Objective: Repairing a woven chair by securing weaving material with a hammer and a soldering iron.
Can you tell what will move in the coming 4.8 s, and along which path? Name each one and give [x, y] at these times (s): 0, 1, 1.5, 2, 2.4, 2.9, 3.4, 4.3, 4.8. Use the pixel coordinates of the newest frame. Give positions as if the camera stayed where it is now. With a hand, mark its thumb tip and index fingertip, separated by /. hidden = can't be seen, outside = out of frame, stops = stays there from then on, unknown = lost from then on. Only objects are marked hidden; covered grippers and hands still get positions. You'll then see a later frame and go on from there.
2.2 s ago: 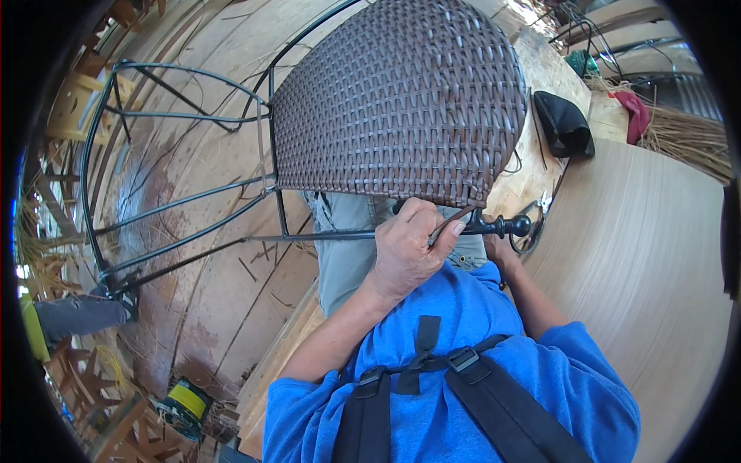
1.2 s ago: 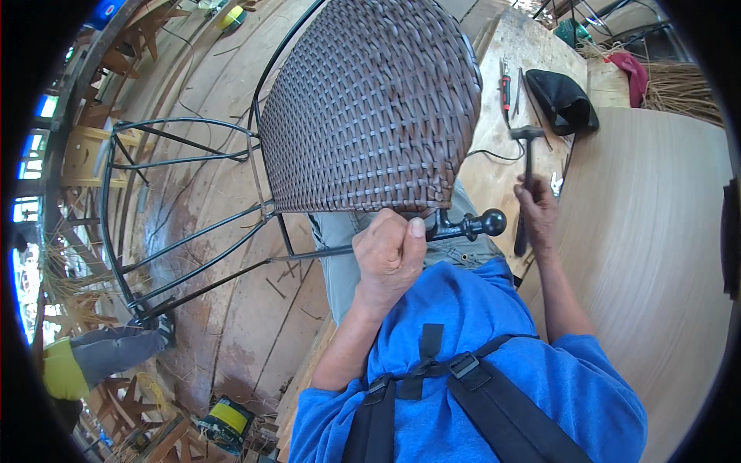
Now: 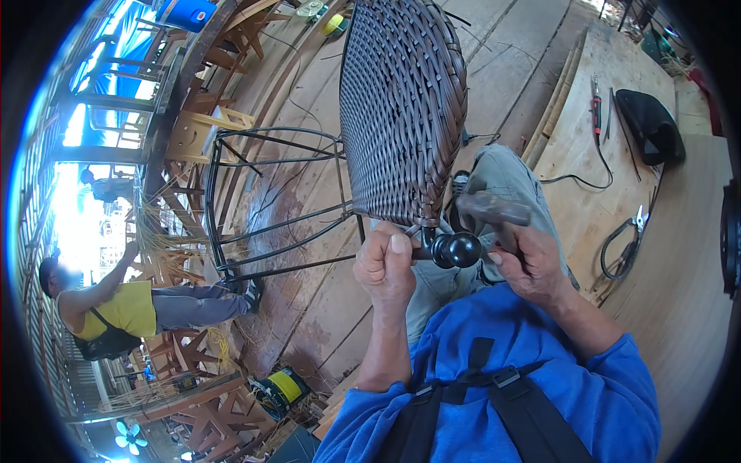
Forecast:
metal chair with brown woven backrest: [382, 139] [376, 149] [375, 157] [400, 145] [412, 167] [431, 183] [390, 229] [353, 261] [345, 258]
hammer: [500, 226] [533, 214] [589, 217] [544, 249] stops
left hand: [398, 236]/[403, 253] [413, 231]/[410, 252] [457, 232]/[444, 253] [475, 248]/[465, 258] [482, 274]/[473, 279] [483, 274]/[467, 293] [278, 327]/[312, 307] [225, 307]/[247, 308] [246, 283]/[247, 280]
right hand: [491, 258]/[496, 234] [510, 249]/[513, 231] [588, 194]/[589, 198] [587, 204]/[594, 200] outside [474, 18]/[496, 23] [528, 129]/[551, 147] [505, 199]/[513, 202] [613, 124]/[611, 115]

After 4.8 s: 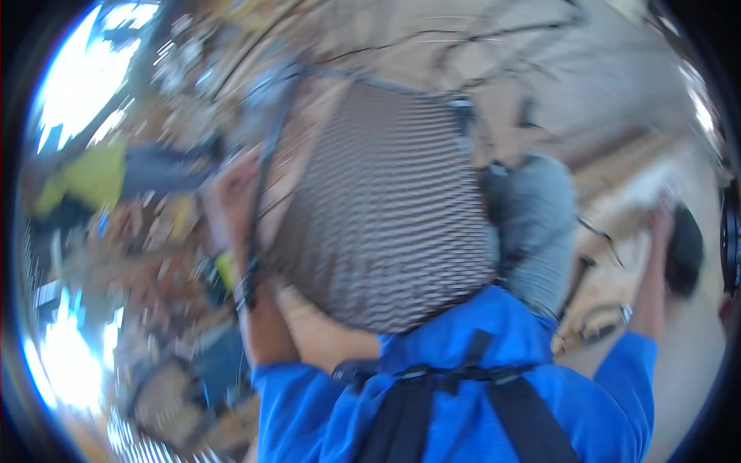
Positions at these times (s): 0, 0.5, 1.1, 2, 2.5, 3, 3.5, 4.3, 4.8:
metal chair with brown woven backrest: [388, 185] [358, 211] [324, 225] [332, 189] [311, 205] [318, 212] [319, 220] stops
red and black soldering iron: [667, 192] [664, 182] [551, 27] [392, 49] [337, 115] [297, 157] [284, 179] stops
left hand: [245, 169]/[248, 166] [261, 205]/[279, 195] [261, 238]/[256, 214] [270, 235]/[261, 229] [285, 250]/[275, 244] [307, 277]/[296, 274] [313, 282]/[302, 278] unknown
right hand: [662, 215]/[665, 208] [677, 184]/[675, 184] [573, 50]/[566, 35] [406, 54]/[392, 47] [359, 110]/[347, 96] [316, 140]/[302, 132] [305, 158]/[287, 154] [310, 164]/[291, 161] [307, 163]/[286, 161]

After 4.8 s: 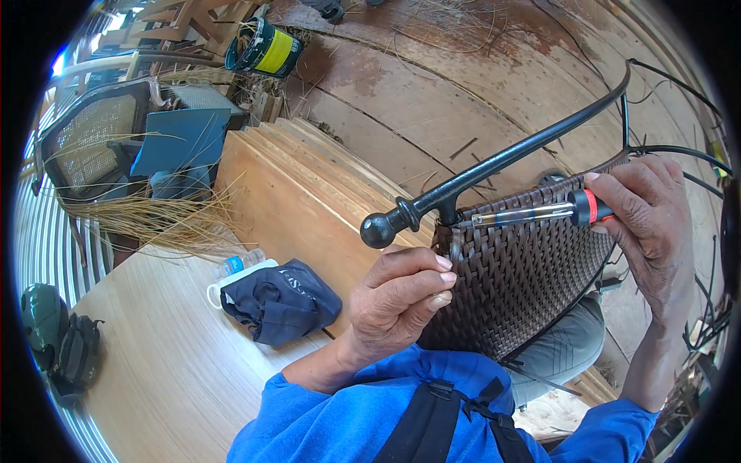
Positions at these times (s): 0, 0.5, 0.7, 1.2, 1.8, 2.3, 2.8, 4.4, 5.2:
metal chair with brown woven backrest: [533, 266] [537, 267] [537, 267] [538, 266] [533, 270] [535, 270] [536, 264] [543, 256] [535, 230]
red and black soldering iron: [581, 208] [584, 209] [584, 208] [584, 205] [588, 211] [591, 215] [646, 214] hidden outside
left hand: [450, 296]/[451, 278] [452, 298]/[454, 280] [453, 297]/[455, 281] [454, 299]/[457, 281] [410, 285]/[427, 270] [405, 282]/[424, 269] [408, 288]/[423, 263] [451, 221]/[463, 193] [396, 189]/[394, 174]

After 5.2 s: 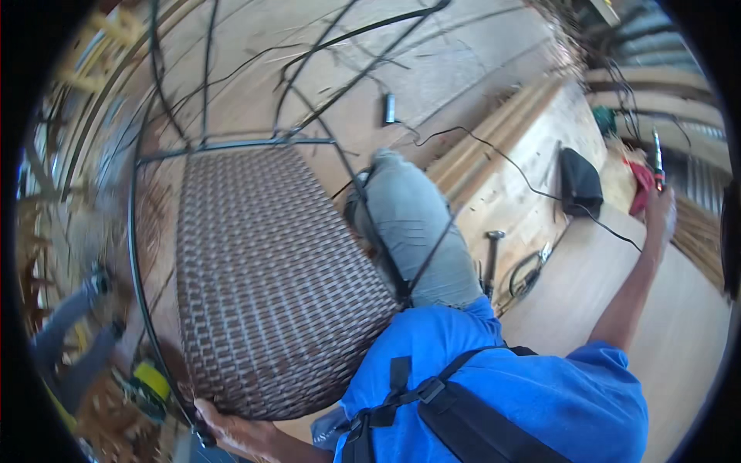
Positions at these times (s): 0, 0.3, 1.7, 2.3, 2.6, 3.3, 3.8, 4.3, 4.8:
metal chair with brown woven backrest: [266, 255] hidden [255, 275] [266, 288] [278, 286] [288, 279] [284, 278] [282, 282] [278, 283]
red and black soldering iron: [659, 174] [594, 186] [524, 221] stops
right hand: [651, 184]/[658, 187] [591, 197]/[598, 194] [471, 174]/[463, 161] [411, 228]/[404, 225] [405, 249]/[398, 243] [400, 245]/[395, 239] [453, 226]/[434, 226] [442, 229]/[436, 220] [463, 292]/[471, 294]

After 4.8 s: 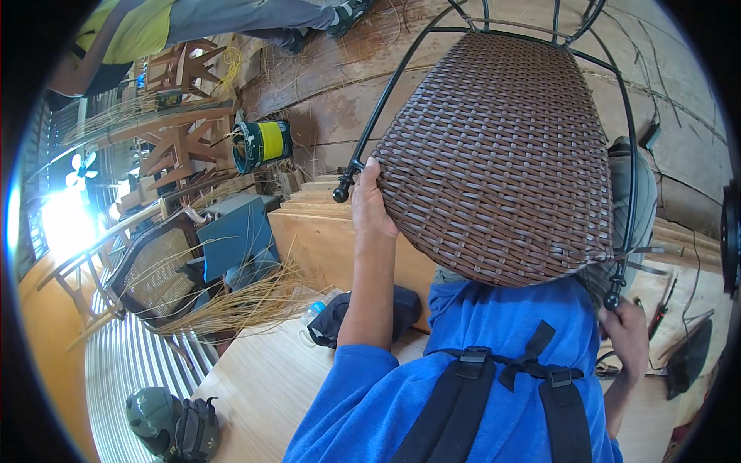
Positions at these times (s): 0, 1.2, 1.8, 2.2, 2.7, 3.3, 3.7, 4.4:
metal chair with brown woven backrest: [507, 145] [520, 132] [631, 161] [650, 207] [679, 274] [662, 236] hidden [628, 148]
left hand: [374, 159]/[388, 152] [385, 160]/[370, 171] [434, 198]/[434, 220] [466, 229]/[466, 256] [493, 237]/[491, 264] [516, 241]/[511, 263] [589, 243]/[587, 270] [569, 242]/[612, 254]
right hand: [608, 307]/[607, 316] [622, 275]/[614, 267] unknown

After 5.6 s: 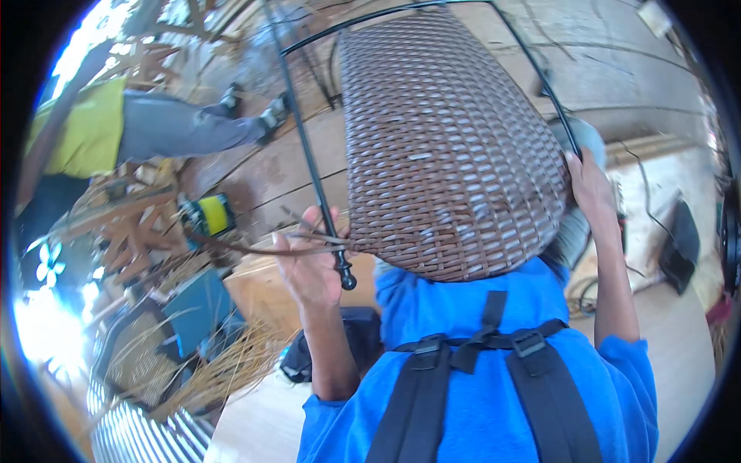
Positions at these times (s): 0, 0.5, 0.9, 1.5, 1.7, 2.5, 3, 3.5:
metal chair with brown woven backrest: [438, 133] [364, 127] [353, 135] [371, 108] [371, 106] [374, 99] [360, 96] [349, 92]
pale yellow rattan strip: hidden hidden [140, 240] [140, 240] [140, 240] [140, 240] [194, 190] [224, 179]
left hand: [270, 237]/[314, 211] [174, 200]/[238, 177] [180, 211]/[233, 184] [219, 198]/[211, 184] [223, 206]/[217, 198] [255, 201]/[244, 183] [270, 199]/[269, 189] [249, 202]/[259, 189]
right hand: [573, 154]/[583, 150] [476, 191]/[501, 207] [459, 174]/[476, 176] [247, 197]/[248, 187] [254, 210]/[255, 201] [264, 183]/[275, 180] [221, 205]/[208, 197] [233, 166]/[229, 156]

